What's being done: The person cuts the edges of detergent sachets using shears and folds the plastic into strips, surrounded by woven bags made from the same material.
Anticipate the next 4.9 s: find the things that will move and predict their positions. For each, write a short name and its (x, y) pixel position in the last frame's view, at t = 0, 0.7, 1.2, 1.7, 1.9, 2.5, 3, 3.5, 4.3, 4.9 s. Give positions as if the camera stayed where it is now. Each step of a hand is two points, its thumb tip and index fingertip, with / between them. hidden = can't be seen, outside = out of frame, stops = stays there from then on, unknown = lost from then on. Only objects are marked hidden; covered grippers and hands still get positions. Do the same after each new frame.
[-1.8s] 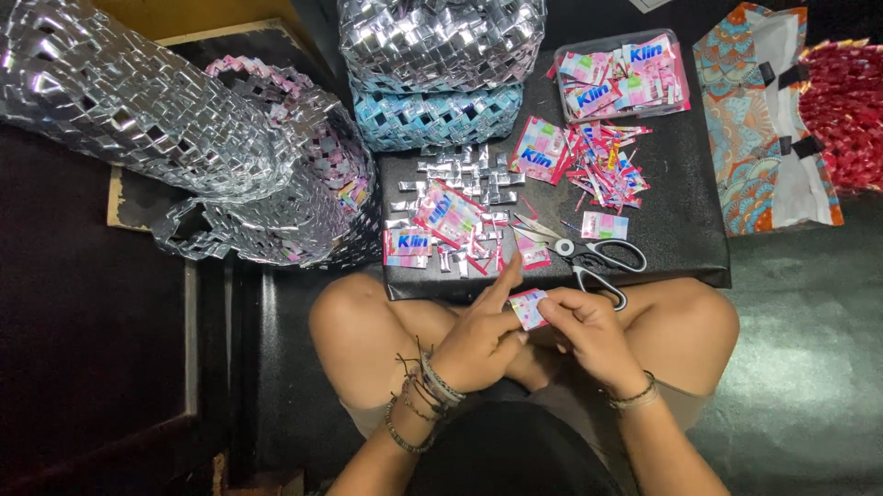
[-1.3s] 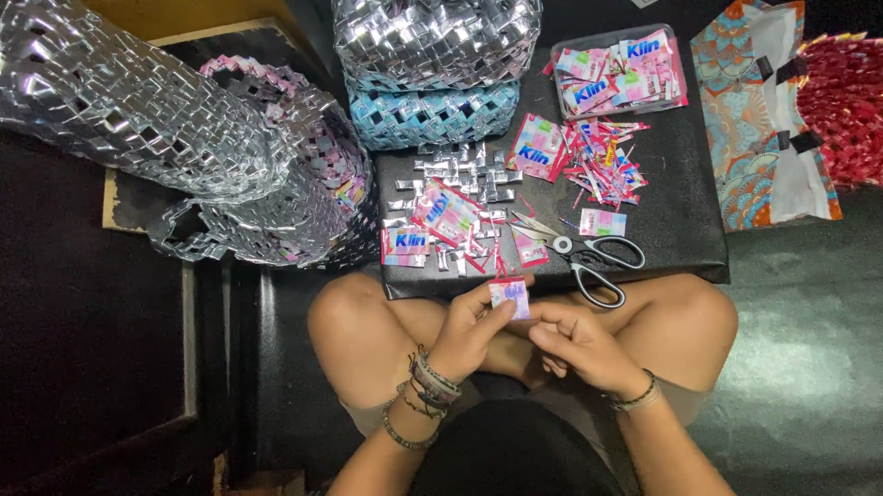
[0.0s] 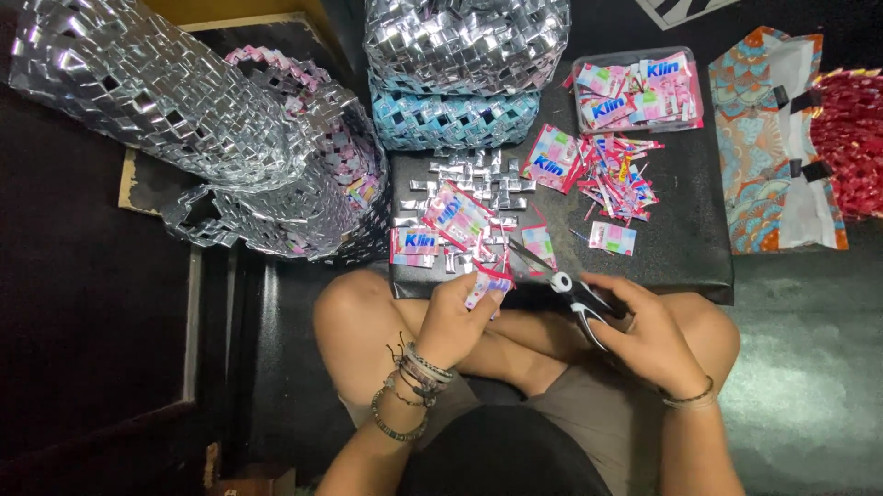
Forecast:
black and grey shears: (570, 291) (563, 325) (563, 327) (561, 329) (560, 330) (580, 306) (581, 266) (563, 323) stops
pink sachet piece with Klin logo: (488, 288) (496, 301) (498, 306) (504, 311) (503, 311) (498, 300) (490, 294) (492, 301) (495, 302) (500, 302)
left hand: (500, 294)/(497, 311) (507, 306)/(489, 322) (506, 313)/(501, 321) (514, 318)/(509, 322) (513, 321)/(510, 323) (507, 309)/(504, 317) (504, 305)/(504, 312) (505, 304)/(496, 322) (509, 302)/(495, 323) (515, 306)/(502, 325)
right hand: (587, 331)/(579, 284) (568, 366)/(560, 320) (570, 365)/(561, 323) (566, 364)/(560, 327) (564, 365)/(558, 328) (577, 339)/(578, 297) (588, 298)/(601, 265) (573, 364)/(560, 318) (567, 363)/(557, 325) (569, 356)/(561, 316)

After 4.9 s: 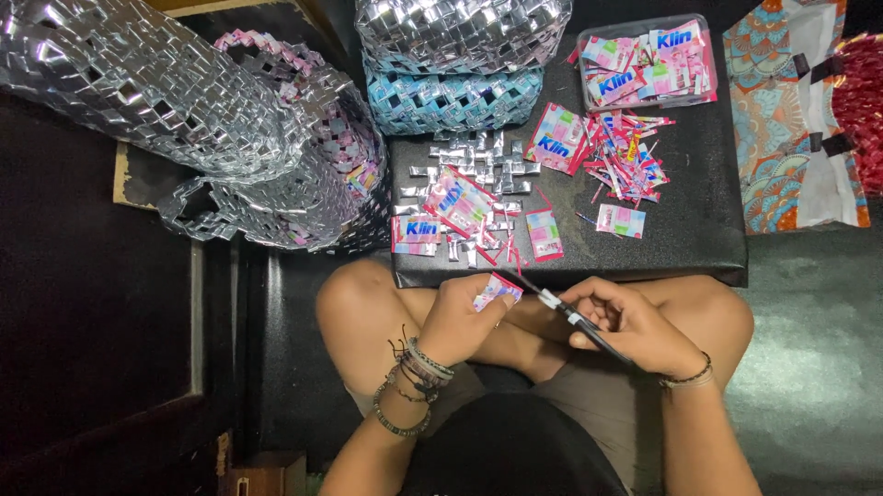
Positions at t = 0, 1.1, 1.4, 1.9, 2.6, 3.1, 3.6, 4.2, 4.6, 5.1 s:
black and grey shears: (561, 309) (582, 245) stops
pink sachet piece with Klin logo: (498, 291) (496, 264) (507, 285) (519, 314) (514, 301) (447, 263) (420, 230) stops
pink sachet piece with green patch: (544, 234) (544, 234) (544, 234) (544, 234) (544, 234) (544, 234) (544, 234) (537, 243) (542, 242) (491, 287)
left hand: (514, 294)/(500, 313) (494, 274)/(507, 275) (505, 289)/(533, 292) (521, 315)/(528, 337) (459, 298)/(467, 282) (436, 266)/(438, 271) (413, 231)/(400, 224) (439, 246)/(425, 235) (483, 269)/(478, 263) (493, 269)/(497, 277)
right hand: (570, 344)/(562, 303) (563, 283)/(564, 257) (540, 276)/(515, 286) (531, 294)/(524, 308) (541, 283)/(541, 309) (495, 284)/(490, 277) (531, 272)/(537, 244) (535, 272)/(542, 250) (549, 258)/(544, 254) (514, 293)/(501, 289)

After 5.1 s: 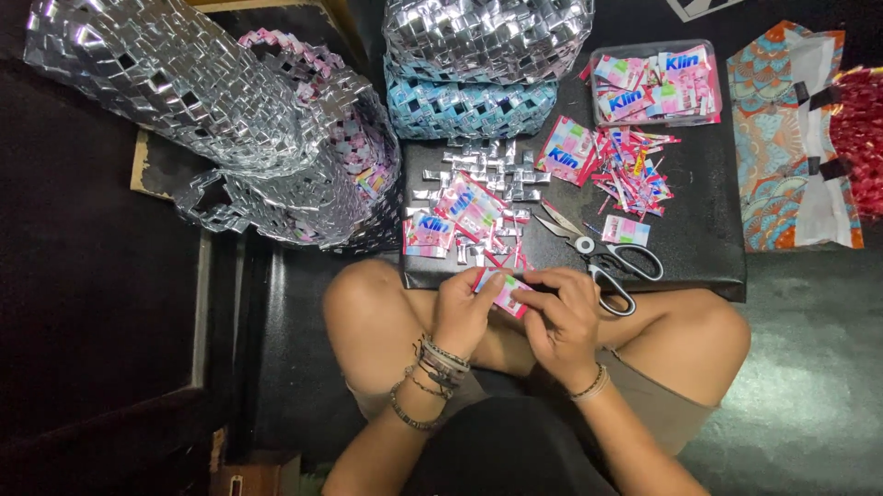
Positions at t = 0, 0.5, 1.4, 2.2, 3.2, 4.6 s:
black and grey shears: (595, 254) (595, 254) (595, 254) (595, 254) (592, 254) (576, 324)
pink sachet piece with green patch: (504, 291) (513, 295) (520, 306) (515, 298) (487, 289) (509, 299)
left hand: (502, 274)/(505, 283) (520, 288)/(507, 302) (522, 300)/(517, 307) (518, 297)/(503, 294) (500, 288)/(511, 284) (521, 307)/(505, 330)
right hand: (523, 298)/(511, 294) (516, 305)/(521, 316) (536, 290)/(537, 330) (518, 315)/(511, 332) (597, 290)/(603, 266) (581, 368)/(567, 323)

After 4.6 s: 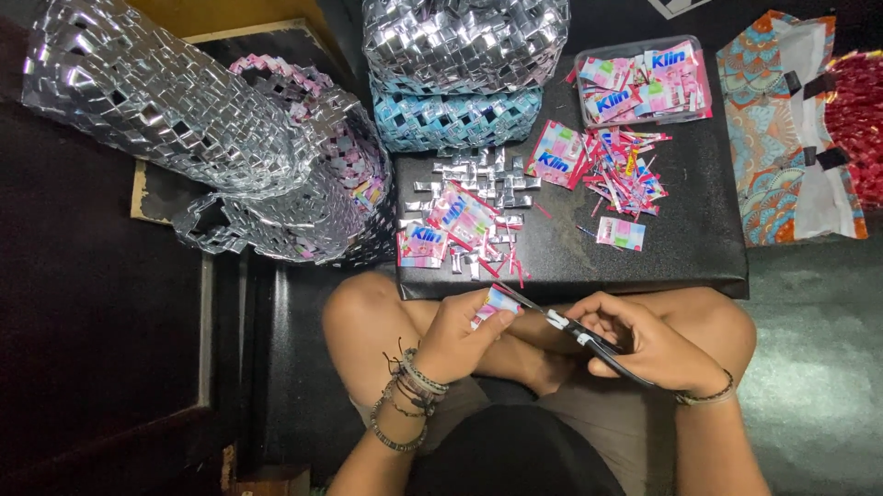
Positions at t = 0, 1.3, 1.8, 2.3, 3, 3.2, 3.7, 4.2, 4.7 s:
black and grey shears: (570, 327) (568, 329) (565, 327) (584, 269) (585, 256) stops
pink sachet piece with green patch: (497, 306) (500, 309) (501, 310) (494, 304) (510, 298) (524, 309) (512, 304) (494, 293) (497, 301)
left hand: (515, 313)/(500, 336) (516, 316)/(502, 336) (517, 319)/(503, 337) (513, 311)/(502, 337) (500, 307)/(511, 316) (512, 311)/(525, 322) (514, 336)/(531, 292) (504, 291)/(519, 308) (513, 303)/(514, 331)
right hand: (580, 371)/(565, 325) (577, 365)/(566, 327) (574, 364)/(563, 325) (588, 310)/(601, 270) (544, 303)/(538, 285) (546, 295)/(523, 304) (527, 319)/(525, 338) (587, 293)/(588, 269) (604, 299)/(613, 259)

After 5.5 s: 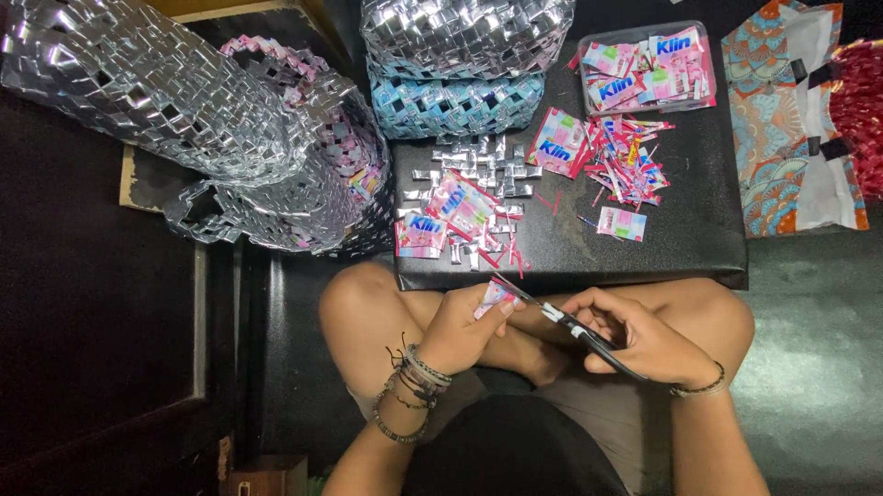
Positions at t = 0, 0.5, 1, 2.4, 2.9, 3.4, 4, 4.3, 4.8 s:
black and grey shears: (566, 321) (565, 323) (564, 325) (563, 323) (595, 257) (590, 258) stops
pink sachet piece with green patch: (497, 298) (498, 301) (499, 301) (500, 301) (498, 301) (495, 295) (516, 315) (479, 271) (420, 247)
left hand: (517, 302)/(505, 334) (517, 304)/(505, 337) (518, 305)/(504, 338) (519, 306)/(505, 339) (517, 306)/(507, 338) (524, 322)/(504, 317) (517, 326)/(519, 325) (430, 263)/(414, 249) (408, 243)/(403, 247)
right hand: (579, 367)/(563, 319) (579, 369)/(563, 322) (578, 368)/(563, 324) (575, 357)/(563, 323) (591, 298)/(614, 253) (594, 288)/(604, 259) (528, 310)/(518, 309) (499, 272)/(492, 265) (435, 237)/(428, 227)

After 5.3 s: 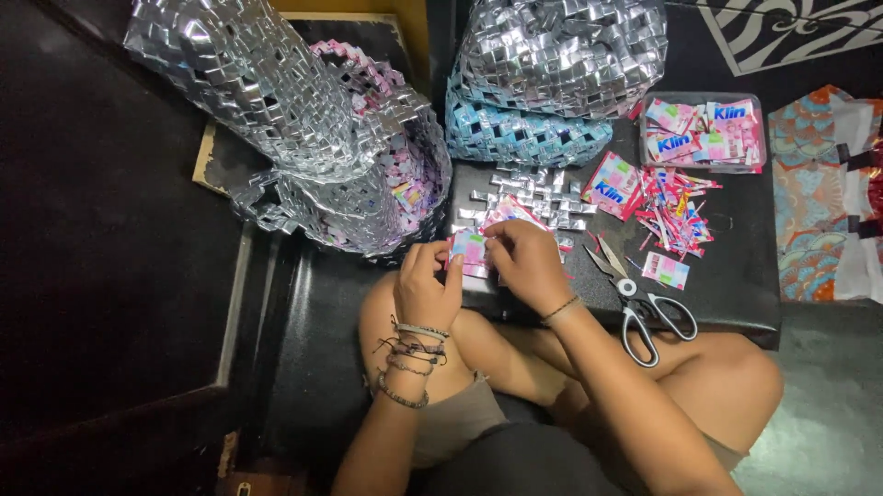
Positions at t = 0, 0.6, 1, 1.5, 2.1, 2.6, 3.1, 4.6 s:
whole pink Klin sachet: (512, 212) (512, 212) (512, 212) (512, 212) (507, 219) (514, 221) (545, 213) (518, 287)
left hand: (462, 256)/(451, 249) (460, 275)/(450, 230) (464, 275)/(454, 235) (462, 284)/(455, 241) (470, 285)/(451, 229) (485, 281)/(457, 231) (485, 278)/(456, 235) (518, 283)/(506, 284)
right hand: (491, 245)/(487, 238) (473, 281)/(474, 228) (473, 278)/(475, 232) (479, 281)/(476, 243) (507, 263)/(512, 223) (522, 246)/(540, 206) (557, 236)/(564, 228) (624, 333)/(644, 298)

